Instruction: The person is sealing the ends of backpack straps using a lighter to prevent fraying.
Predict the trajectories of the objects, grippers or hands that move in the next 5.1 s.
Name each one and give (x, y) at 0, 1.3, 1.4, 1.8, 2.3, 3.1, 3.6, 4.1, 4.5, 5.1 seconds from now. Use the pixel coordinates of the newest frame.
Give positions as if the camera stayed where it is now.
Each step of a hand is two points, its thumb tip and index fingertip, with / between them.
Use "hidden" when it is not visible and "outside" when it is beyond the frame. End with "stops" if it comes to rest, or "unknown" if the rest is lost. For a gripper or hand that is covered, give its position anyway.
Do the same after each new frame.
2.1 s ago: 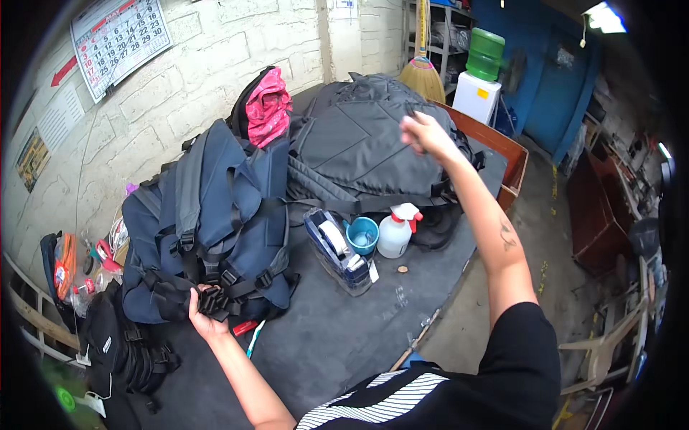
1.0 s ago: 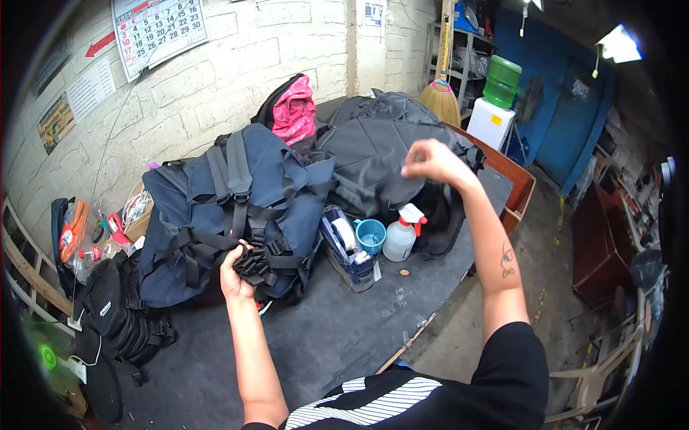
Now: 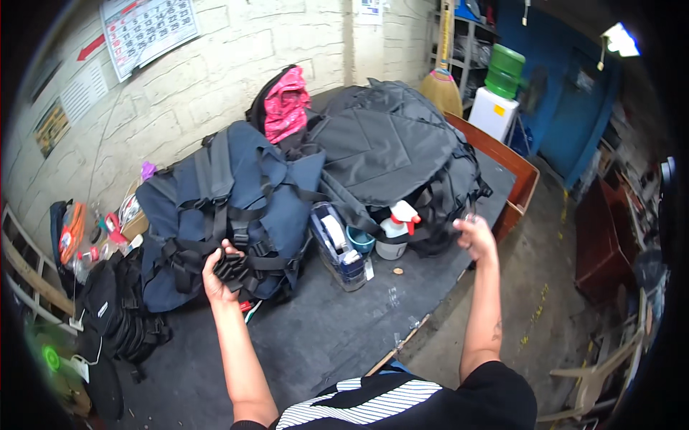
bunch of navy backpack panels with straps: (231, 215) (211, 235) (209, 237) (228, 224) (243, 216) (241, 220) (226, 231) (223, 239) stops
gray stitched backpack panel: (379, 153) (386, 137) (383, 138) (380, 145) (388, 151) (387, 151) (357, 147) stops
green-handled thread snips: (470, 217) hidden hidden (483, 185) (461, 241) (476, 173) (383, 174) (350, 250) (331, 250) (342, 257)
left hand: (218, 251)/(224, 240) (252, 240)/(246, 225) (252, 241)/(247, 227) (245, 247)/(245, 242) (253, 247)/(255, 242) (266, 245)/(270, 242) (280, 239)/(273, 228) (309, 241)/(293, 224) (317, 248)/(297, 221) (314, 248)/(294, 220)
right hand: (457, 224)/(467, 224) (478, 164)/(471, 155) (477, 165)/(470, 156) (475, 198)/(471, 196) (457, 252)/(452, 248) (465, 178)/(464, 174) (354, 177)/(365, 175) (328, 253)/(342, 235) (325, 251)/(325, 238) (344, 251)/(340, 257)

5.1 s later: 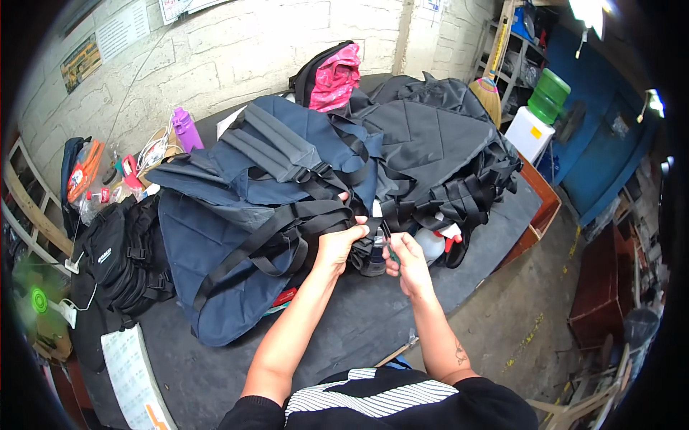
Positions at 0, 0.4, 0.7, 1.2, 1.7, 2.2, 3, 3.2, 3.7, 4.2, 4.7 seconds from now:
bunch of navy backpack panels with straps: (269, 206) (265, 207) (267, 207) (265, 209) (263, 206) (281, 194) (253, 204) (251, 206) (232, 221) (220, 242) (219, 229)
gray stitched backpack panel: (428, 143) (426, 140) (428, 141) (428, 142) (430, 156) (426, 129) (445, 122) (434, 125) stops
green-handled thread snips: (390, 244) (384, 239) (380, 254) (377, 254) hidden hidden hidden (483, 121) (368, 288) (341, 290) hidden
left hand: (364, 229)/(345, 196) (366, 230)/(341, 199) (369, 230)/(355, 208) (370, 232)/(359, 212) (342, 213)/(330, 186) (270, 228)/(280, 218) (275, 242)/(287, 239) (232, 168)/(243, 165) (189, 204)/(202, 204) (220, 244)/(227, 236) (238, 319)/(244, 290)
right hand: (393, 238)/(387, 243) (388, 234)/(387, 233) (390, 236)/(384, 241) (392, 239)/(383, 243) (450, 216)/(459, 211) (478, 125)/(476, 115) (491, 143)/(504, 132) (472, 132)/(484, 116) (367, 286)/(369, 270) (350, 291)/(356, 272) (365, 297)/(372, 281)

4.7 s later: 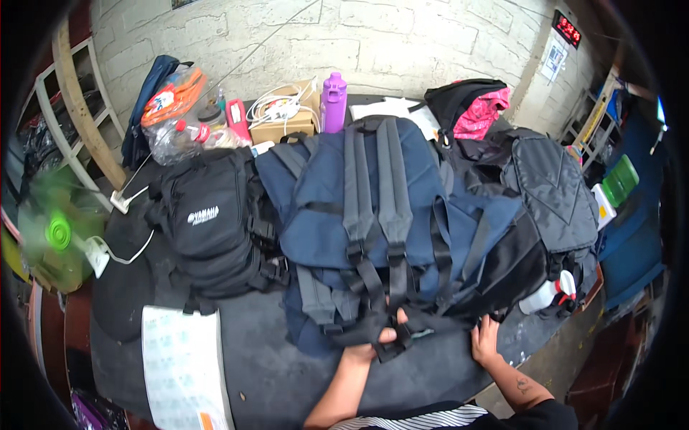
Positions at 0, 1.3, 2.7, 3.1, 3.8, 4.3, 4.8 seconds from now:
bunch of navy backpack panels with straps: (393, 231) (400, 252) (386, 228) (363, 218) (369, 226) (379, 220) (390, 239)
left hand: (393, 336)/(399, 303) (411, 317)/(408, 286) (384, 338)/(380, 318) (374, 303)/(371, 294) (393, 337)/(390, 317) (410, 315)/(407, 296) (401, 317)/(397, 291)
right hand: (473, 328)/(482, 315) (279, 422)/(282, 417) (386, 92)/(386, 86) (434, 160)/(430, 151) (445, 141)/(445, 143) (282, 339)/(286, 330) outside

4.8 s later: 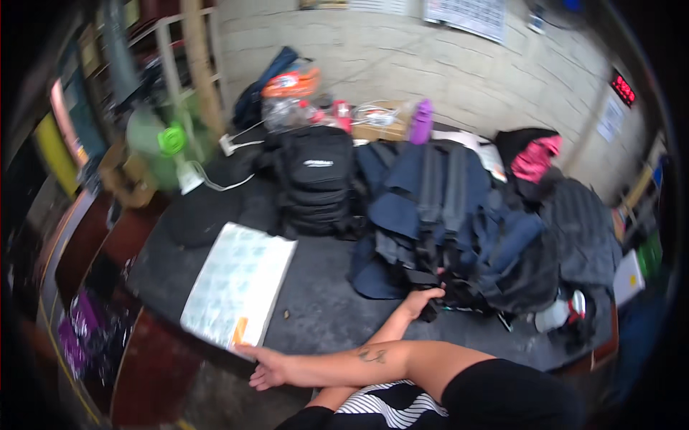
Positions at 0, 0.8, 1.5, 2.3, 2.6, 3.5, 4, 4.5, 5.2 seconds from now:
bunch of navy backpack panels with straps: (447, 226) (445, 229) (472, 242) (444, 224) (460, 229) (493, 233) (486, 235) (480, 235) (477, 231)
flat white packet with orange label: (239, 288) (248, 281) (543, 150) (495, 154) stops
red lighter: hidden hidden hidden hidden hidden (463, 302) (485, 337) (490, 328) (520, 272)
teal and white toothbrush: (457, 307) (457, 307) (457, 307) (457, 307) (457, 307) (457, 307) (493, 352) hidden hidden
left hand: (440, 292)/(442, 272) (438, 294)/(438, 274) (431, 297)/(432, 284) (429, 312)/(425, 296) (432, 295)/(430, 271) (482, 204)/(487, 203) (471, 239)/(477, 238) (483, 260)/(476, 235) (488, 280)/(483, 253)
right hand: (236, 346)/(254, 370) (257, 303)/(255, 314) (581, 106)/(566, 124) (533, 156)/(533, 157) (601, 193)/(604, 192) (471, 309)/(475, 298) (489, 337)/(481, 327) (482, 335)/(494, 329) (510, 267)/(510, 266)

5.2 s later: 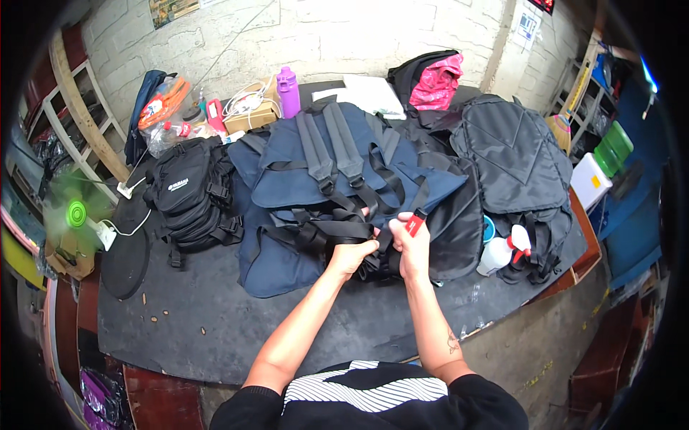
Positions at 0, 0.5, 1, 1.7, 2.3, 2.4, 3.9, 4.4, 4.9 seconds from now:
red lighter: (415, 224) (404, 232) (398, 246) (394, 247) (394, 247) (394, 247) (401, 247) (399, 239) (408, 228)
left hand: (377, 243)/(366, 212) (385, 225)/(377, 202) (377, 231)/(379, 204) (375, 234)/(380, 205) (375, 234)/(379, 205) (375, 234)/(379, 205) (386, 233)/(380, 206) (393, 214)/(388, 198) (394, 205)/(393, 188)
right hand: (398, 222)/(400, 219) (407, 217)/(399, 219) (386, 240)/(392, 242) (383, 241)/(392, 239) (384, 241)/(392, 238) (384, 241)/(392, 238) (389, 243)/(398, 241) (389, 230)/(394, 235) (398, 218)/(406, 219)

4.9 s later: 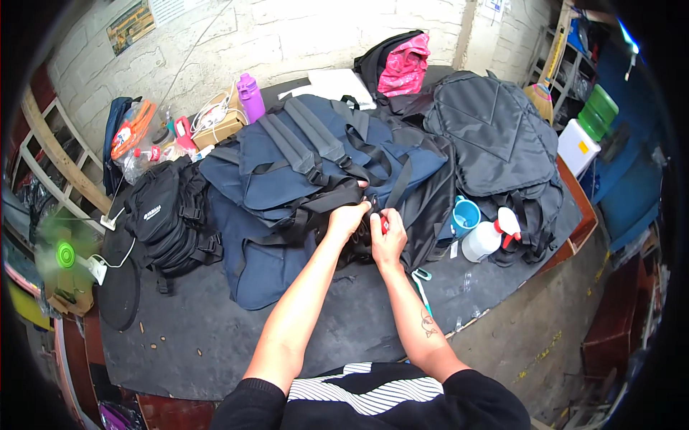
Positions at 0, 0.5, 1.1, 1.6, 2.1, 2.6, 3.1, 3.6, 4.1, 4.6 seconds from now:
red lighter: (384, 225) (381, 231) (383, 230) (383, 228) (377, 235) (368, 240) (371, 237) (373, 236) (396, 226) (367, 216)
left hand: (367, 203)/(364, 185) (367, 212)/(364, 191) (367, 213)/(366, 192) (369, 213)/(367, 192) (354, 220)/(353, 198) (347, 226)/(344, 202) (352, 224)/(348, 202) (352, 224)/(348, 201) (337, 214)/(346, 213) (340, 234)/(351, 231)
right hand: (373, 216)/(382, 216) (373, 225)/(380, 224) (374, 224)/(381, 223) (374, 224)/(381, 223) (364, 228)/(370, 225) (357, 235)/(364, 231) (362, 232)/(368, 229) (364, 230)/(369, 229) (382, 223)/(385, 225) (351, 214)/(355, 220)

